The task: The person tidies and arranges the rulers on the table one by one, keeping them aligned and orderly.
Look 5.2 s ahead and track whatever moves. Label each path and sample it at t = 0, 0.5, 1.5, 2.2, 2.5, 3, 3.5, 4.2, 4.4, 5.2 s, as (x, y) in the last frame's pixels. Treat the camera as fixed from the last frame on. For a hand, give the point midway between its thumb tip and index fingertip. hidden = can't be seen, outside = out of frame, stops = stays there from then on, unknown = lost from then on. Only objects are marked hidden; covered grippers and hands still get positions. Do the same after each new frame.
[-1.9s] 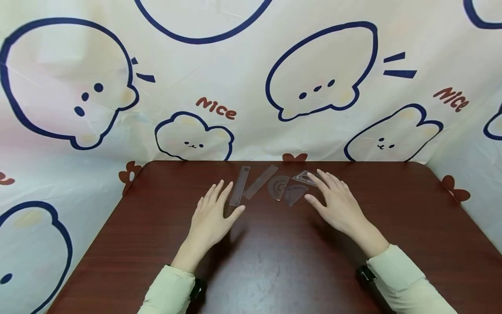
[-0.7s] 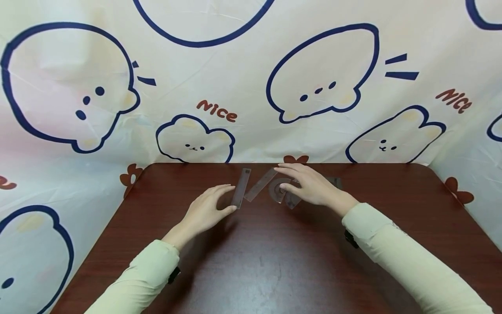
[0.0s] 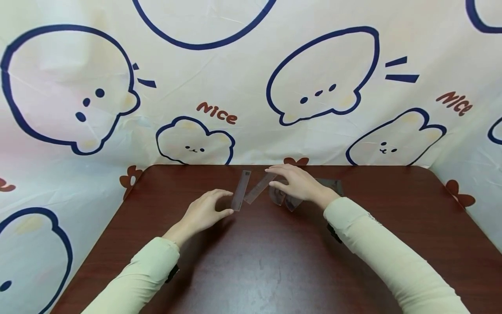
right hand: (262, 177) (254, 175) (246, 173) (241, 175) (241, 175) (240, 175) (238, 172) stops

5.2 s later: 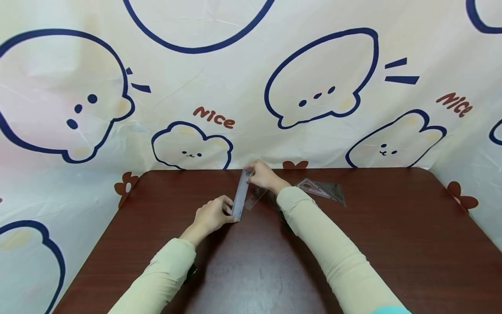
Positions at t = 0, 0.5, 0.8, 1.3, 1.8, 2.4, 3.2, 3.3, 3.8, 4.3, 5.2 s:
clear straight ruler with dark square logo: (241, 194) (239, 198) (236, 199) (232, 205) (224, 209) (212, 216) (191, 234) (189, 236) (176, 244) (170, 247) (165, 250)
left hand: (230, 213) (229, 215) (227, 217) (221, 221) (214, 225) (201, 233) (180, 253) (177, 256) (163, 265) (158, 266) (154, 271)
right hand: (240, 175) (238, 176) (237, 178) (232, 181) (224, 186) (214, 193) (198, 208) (196, 211) (183, 221) (176, 226) (172, 230)

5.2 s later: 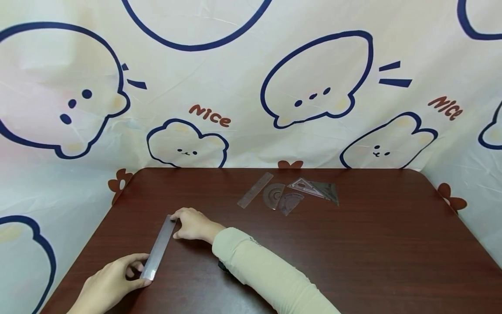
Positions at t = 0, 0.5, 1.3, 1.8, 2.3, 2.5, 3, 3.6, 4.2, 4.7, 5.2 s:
left hand: (147, 268) (146, 269) (159, 252) (175, 244) (187, 236) (191, 233) (204, 227) (215, 220) (227, 213) (230, 205) (234, 203)
right hand: (166, 227) (166, 227) (173, 214) (185, 208) (205, 198) (209, 195) (220, 189) (236, 184) (249, 179) (260, 177) (268, 176)

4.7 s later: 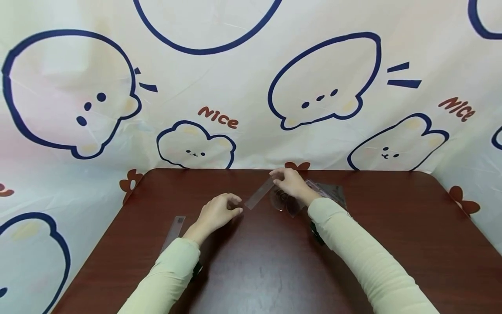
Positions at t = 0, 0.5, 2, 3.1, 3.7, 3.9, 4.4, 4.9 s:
clear straight ruler with printed scale: (262, 191) (262, 191) (263, 190) (261, 187) (259, 187) (258, 188) (257, 192) (253, 199)
left hand: (237, 206) (241, 203) (244, 204) (244, 203) (242, 204) (243, 205) (243, 210) (238, 218)
right hand: (267, 178) (275, 177) (272, 178) (270, 169) (267, 167) (266, 166) (263, 167) (260, 173)

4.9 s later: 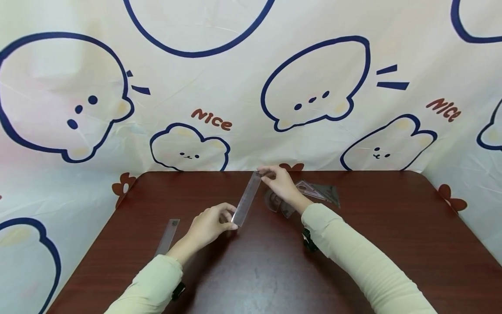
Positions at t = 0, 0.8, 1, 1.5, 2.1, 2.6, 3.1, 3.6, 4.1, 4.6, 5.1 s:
clear straight ruler with printed scale: (246, 200) (237, 209) (232, 214) (221, 224) (200, 235) (193, 243) (186, 250) stops
left hand: (233, 219) (224, 230) (221, 235) (210, 246) (186, 259) (178, 268) (173, 275) (171, 279) (172, 277) (171, 277) (171, 272)
right hand: (254, 174) (242, 182) (237, 186) (226, 195) (208, 204) (200, 211) (192, 218) stops

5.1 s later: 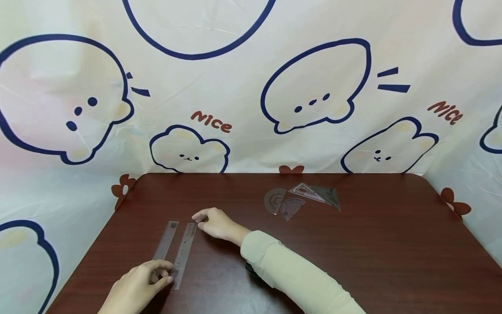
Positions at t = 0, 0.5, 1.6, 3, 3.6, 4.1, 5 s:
left hand: (170, 274) (176, 267) (200, 261) (228, 237) (241, 223) (253, 214) (263, 206)
right hand: (190, 221) (200, 215) (223, 211) (270, 197) (282, 190) (282, 186) (279, 187)

